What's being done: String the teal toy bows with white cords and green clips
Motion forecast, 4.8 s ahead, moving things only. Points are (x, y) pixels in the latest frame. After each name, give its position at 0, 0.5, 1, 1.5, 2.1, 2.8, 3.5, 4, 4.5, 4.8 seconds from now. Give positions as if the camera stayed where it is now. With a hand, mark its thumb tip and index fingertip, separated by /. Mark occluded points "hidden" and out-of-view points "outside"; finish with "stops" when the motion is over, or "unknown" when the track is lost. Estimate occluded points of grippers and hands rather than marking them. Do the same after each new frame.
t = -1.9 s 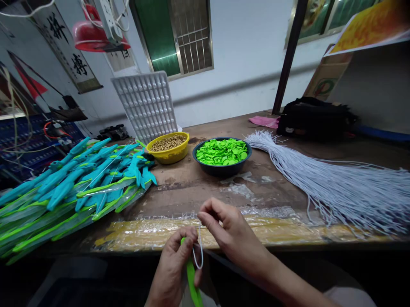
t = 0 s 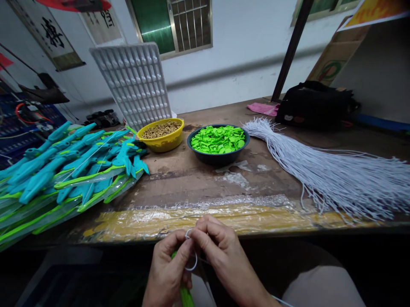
teal and green toy bow: (186, 298) (187, 297) (186, 293) (185, 295) (184, 297) (181, 294) (180, 299) (179, 301) stops
white cord: (194, 263) (192, 263) (191, 258) (184, 257) (193, 247) (193, 243) (196, 249) (189, 250) stops
left hand: (196, 237)/(196, 250) (192, 237)/(194, 251) (189, 232)/(188, 248) (187, 231)/(190, 251) (194, 244)/(192, 254) (197, 243)/(191, 252) (199, 249)/(192, 257) (186, 249)/(186, 257) (186, 244)/(187, 257) (187, 245)/(185, 257)
right hand: (193, 229)/(196, 249) (193, 235)/(190, 247) (186, 233)/(193, 243) (195, 238)/(193, 249) (200, 240)/(196, 249) (202, 244)/(199, 254) (200, 246)/(198, 253) (198, 252)/(190, 259) (196, 249)/(191, 255) (193, 250)/(193, 255)

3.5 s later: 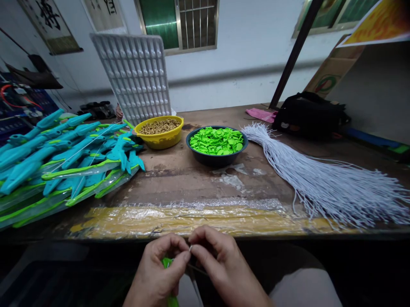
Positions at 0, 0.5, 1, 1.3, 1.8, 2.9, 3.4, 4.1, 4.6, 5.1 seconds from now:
teal and green toy bow: (172, 300) (172, 302) (173, 302) (172, 304) (170, 305) outside outside outside outside outside
white cord: (191, 249) (185, 251) (186, 248) (186, 250) (186, 249) (191, 263) (163, 256) (166, 258) (152, 263) (156, 263)
left hand: (194, 249)/(186, 257) (182, 249)/(181, 257) (182, 244)/(182, 258) (183, 245)/(180, 258) (182, 247)/(182, 256) (183, 247)/(178, 260) (163, 240)/(158, 247) (82, 259)/(93, 259) outside/(185, 297) outside
right hand: (195, 247)/(194, 254) (194, 253)/(185, 260) (192, 249)/(186, 256) (189, 250)/(188, 255) (197, 248)/(193, 259) (203, 259)/(210, 268) (175, 253)/(181, 251) (216, 153)/(220, 153) (217, 150)/(220, 145) (222, 136)/(224, 135)

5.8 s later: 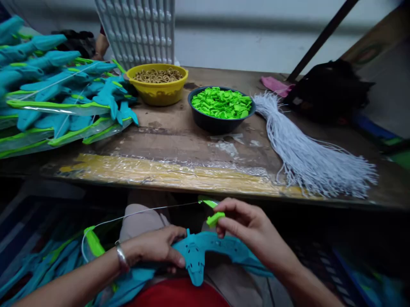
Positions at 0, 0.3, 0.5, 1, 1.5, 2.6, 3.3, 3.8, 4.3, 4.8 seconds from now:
teal and green toy bow: (194, 251) (222, 251) (232, 236) (224, 194) (219, 179) (211, 166) (198, 162) (169, 149) (141, 137) (172, 149)
white cord: (146, 210) (160, 229) (156, 220) (171, 196) (173, 179) (171, 179) (152, 177) (159, 166) (165, 157) (220, 199)
small green clip: (215, 219) (249, 251) (265, 261) (263, 219) (268, 189) (220, 170) (202, 168) hidden hidden hidden
left hand: (191, 269)/(192, 254) (223, 271)/(221, 251) (240, 260)/(229, 235) (235, 203)/(224, 199) (225, 183)/(219, 180) (221, 170)/(215, 161) (204, 164)/(199, 165) unknown
right hand: (218, 219)/(215, 212) (255, 256)/(253, 248) (274, 266)/(274, 261) (274, 226)/(267, 226) (261, 195)/(261, 184) (230, 167)/(227, 172) (209, 169)/(209, 164) (220, 107)/(222, 109) (227, 92)/(230, 95) (181, 155)/(173, 153)

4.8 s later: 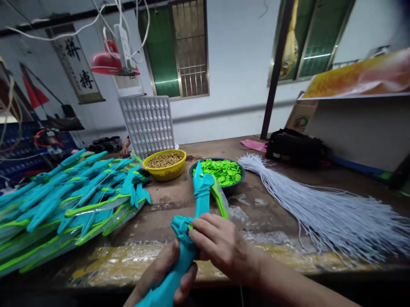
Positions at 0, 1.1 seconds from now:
teal and green toy bow: (186, 235) (204, 241)
small green clip: (191, 227) (212, 239)
left hand: (182, 236)/(186, 281) (213, 248)/(213, 246)
right hand: (194, 245)/(188, 243) (217, 244)/(211, 242)

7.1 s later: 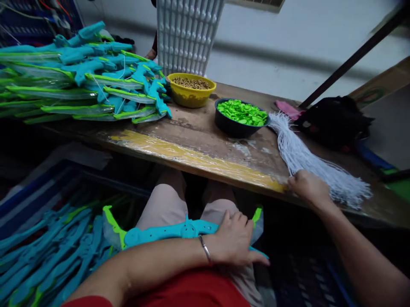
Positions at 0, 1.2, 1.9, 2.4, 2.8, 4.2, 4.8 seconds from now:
teal and green toy bow: (188, 230) (220, 211) (251, 223) (261, 221) (263, 222) (165, 245) (158, 190)
white cord: hidden (305, 248) (287, 208) (307, 206) (296, 196) (216, 220) (164, 162)
left hand: (278, 263)/(256, 228) (295, 241)/(282, 246) (284, 198)/(280, 196) (297, 204)/(290, 197) (299, 210)/(297, 202) (86, 184)/(87, 189) (167, 152)/(170, 157)

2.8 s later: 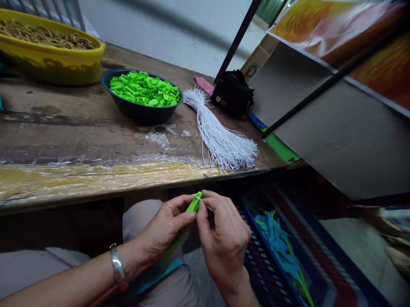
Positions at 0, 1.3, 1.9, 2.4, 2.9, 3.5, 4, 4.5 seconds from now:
teal and green toy bow: (152, 277) outside hidden outside hidden hidden outside outside
white cord: (199, 198) (147, 238) hidden hidden hidden hidden hidden hidden

